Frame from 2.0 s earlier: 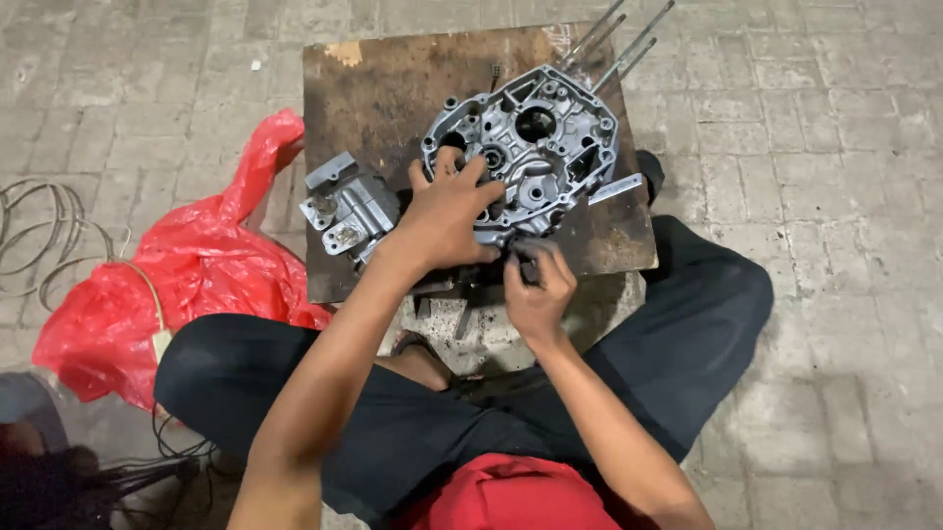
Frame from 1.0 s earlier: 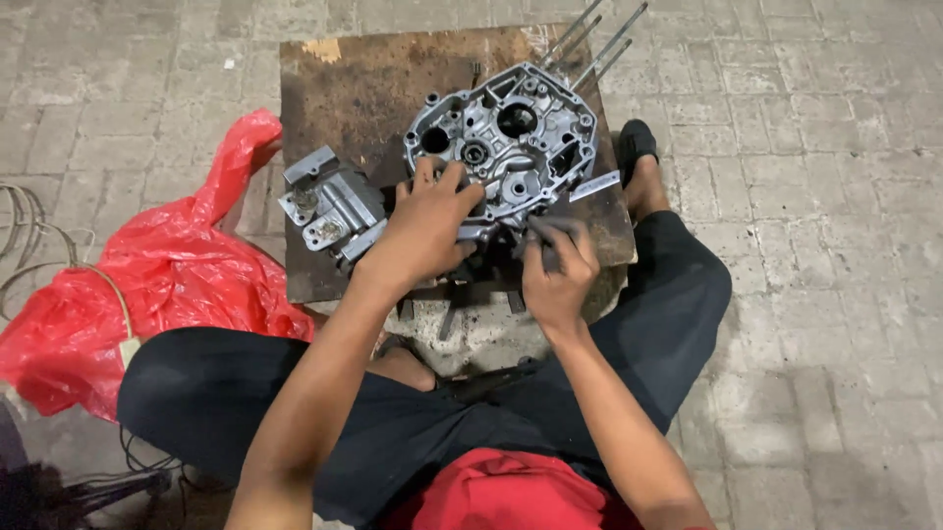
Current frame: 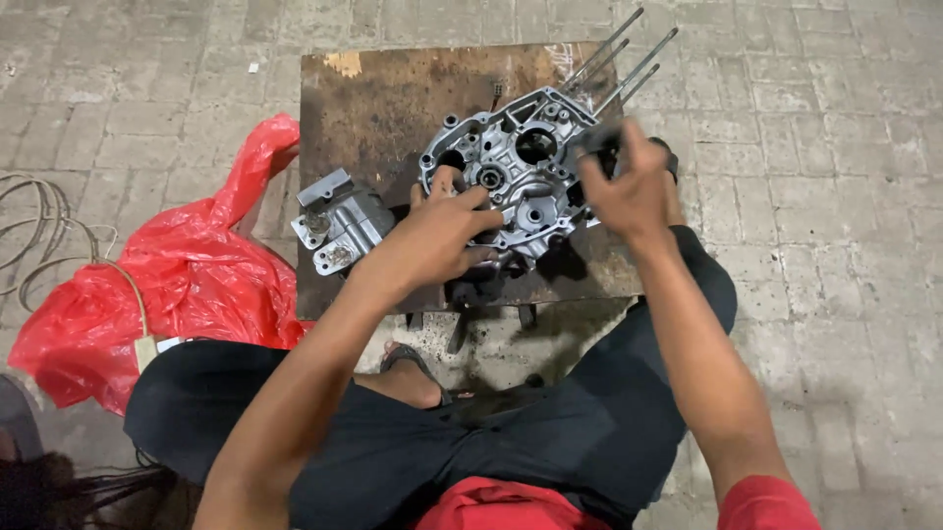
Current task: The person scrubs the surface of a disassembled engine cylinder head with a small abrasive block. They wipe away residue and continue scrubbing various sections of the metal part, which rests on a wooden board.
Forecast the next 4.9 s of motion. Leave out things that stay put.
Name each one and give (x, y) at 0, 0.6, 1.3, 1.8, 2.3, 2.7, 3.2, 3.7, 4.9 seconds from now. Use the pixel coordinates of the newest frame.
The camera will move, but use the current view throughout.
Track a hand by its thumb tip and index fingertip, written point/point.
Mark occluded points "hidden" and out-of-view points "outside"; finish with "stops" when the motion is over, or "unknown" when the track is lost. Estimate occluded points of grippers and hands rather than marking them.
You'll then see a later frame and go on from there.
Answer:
small dark abrasive block: (598, 147) (573, 109) (524, 121) (487, 137) (522, 163) (509, 172) (514, 159) (495, 171) (502, 122)
silver engine casing with long studs: (516, 180) (507, 184) (501, 162) (511, 164) (515, 171) (514, 169) (514, 174) (510, 171) (515, 147)
left hand: (485, 250)/(499, 227) (473, 263)/(477, 223) (440, 172)/(449, 132) (442, 163)/(446, 141) (444, 172)/(450, 152) (444, 171)/(450, 156) (443, 176)/(447, 159) (441, 177)/(444, 160) (464, 168)/(443, 150)
right hand: (573, 147)/(588, 143) (556, 133)/(569, 117) (521, 145)/(515, 125) (491, 153)/(486, 148) (516, 185)/(522, 177) (513, 191)/(515, 183) (513, 170)/(505, 174) (491, 181)/(494, 189) (504, 121)/(499, 140)

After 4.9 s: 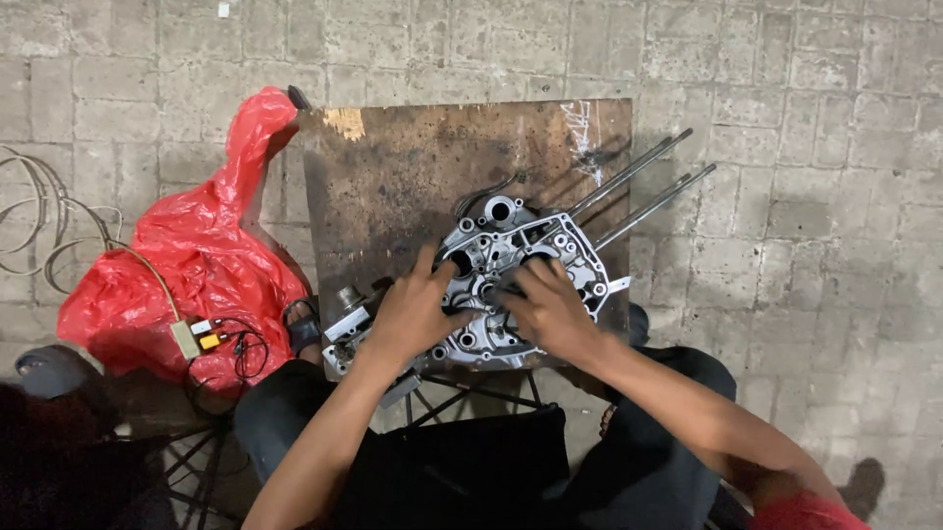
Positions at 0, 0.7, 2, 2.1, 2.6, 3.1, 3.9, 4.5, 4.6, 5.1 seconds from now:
small dark abrasive block: (505, 287) (497, 288) (501, 321) (505, 314) (509, 312) (510, 348) (497, 317) (485, 328) (490, 311) (490, 323)
silver engine casing with long studs: (516, 289) (512, 291) (512, 311) (519, 303) (524, 324) (530, 346) (517, 321) (513, 313) (508, 318) (507, 324)
left hand: (468, 314)/(449, 276) (466, 320)/(446, 277) (466, 340)/(446, 284) (465, 334)/(443, 274) (479, 348)/(461, 293) (486, 369)/(468, 322) (472, 345)/(452, 298) (472, 342)/(459, 296) (469, 345)/(461, 300) (480, 356)/(465, 300)
right hand: (506, 297)/(501, 300) (498, 298)/(495, 300) (503, 330)/(497, 330) (511, 327)/(511, 319) (519, 331)/(515, 326) (517, 360)/(511, 367) (508, 334)/(505, 334) (484, 343)/(493, 347) (504, 324)/(490, 314) (498, 335)/(484, 329)

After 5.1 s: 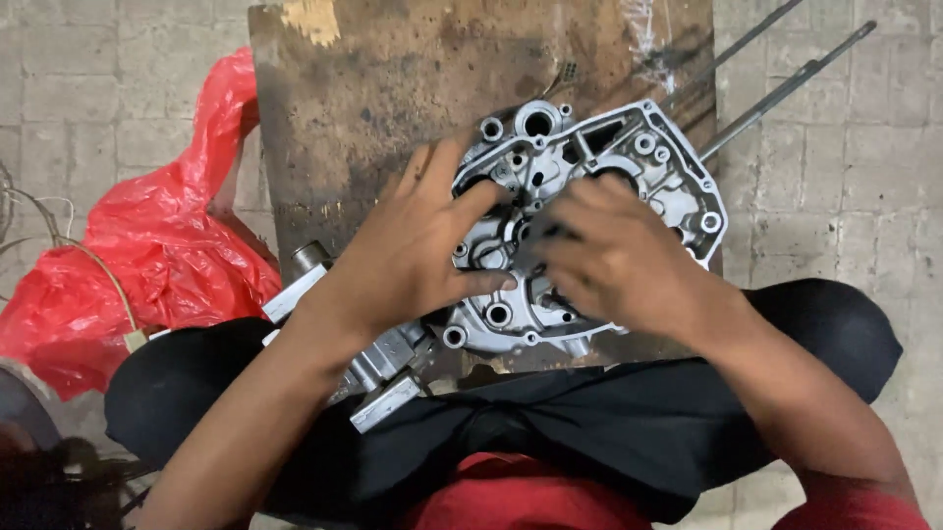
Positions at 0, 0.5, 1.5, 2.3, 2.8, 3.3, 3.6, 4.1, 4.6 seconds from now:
small dark abrasive block: (535, 243) (529, 248) (550, 206) (545, 239) (535, 273) (526, 280) (535, 277) (505, 190) (494, 192)
left hand: (525, 289)/(495, 199) (503, 281)/(501, 220) (515, 283)/(530, 155) (508, 307)/(527, 150) (495, 308)/(528, 149) (489, 297)/(524, 152) (486, 307)/(527, 151) (490, 305)/(486, 115) (495, 302)/(487, 115)
right hand: (548, 266)/(527, 252) (554, 268)/(536, 257) (573, 223)/(544, 207) (561, 259)/(537, 246) (559, 293)/(539, 273) (541, 306)/(538, 284) (545, 302)/(556, 298) (524, 227)/(499, 209) (505, 232)/(501, 220)

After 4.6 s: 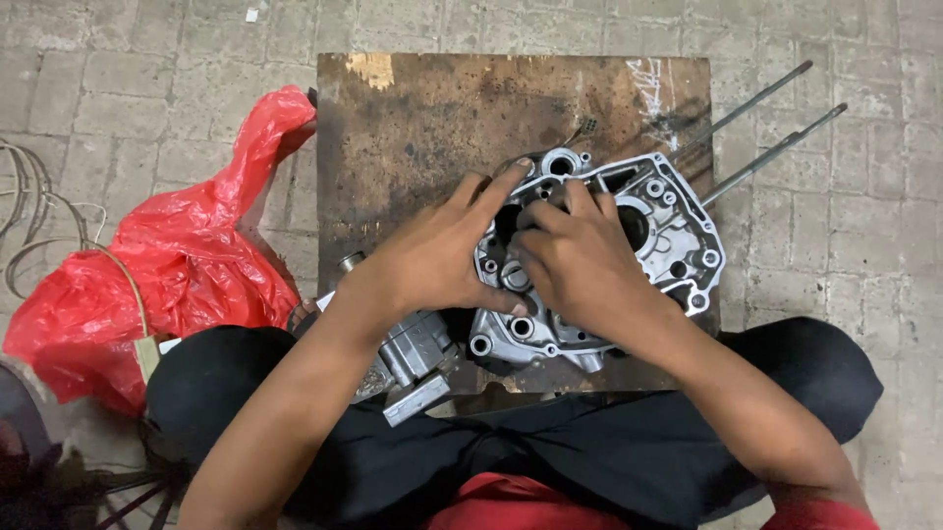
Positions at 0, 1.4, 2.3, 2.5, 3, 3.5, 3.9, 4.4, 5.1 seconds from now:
small dark abrasive block: (519, 225) (504, 212) (522, 198) (526, 211) (511, 222) (523, 222) (521, 219) (508, 230) (506, 220)
silver engine casing with long studs: (585, 261) (590, 269) (597, 270) (597, 271) (596, 271) (600, 273) stops
left hand: (516, 318)/(517, 163) (524, 311)/(491, 152) (529, 313)/(495, 156) (531, 313)/(496, 156) (531, 317)/(499, 158) (530, 321)/(500, 159) (536, 327)/(509, 164) (543, 328)/(504, 174) (540, 321)/(504, 176)
right hand: (527, 259)/(523, 249) (496, 238)/(502, 224) (517, 220)/(522, 212) (518, 241)/(521, 238) (492, 251)/(527, 245) (519, 236)/(527, 215) (508, 241)/(528, 237) (507, 250)/(535, 248) (506, 243)/(519, 239)

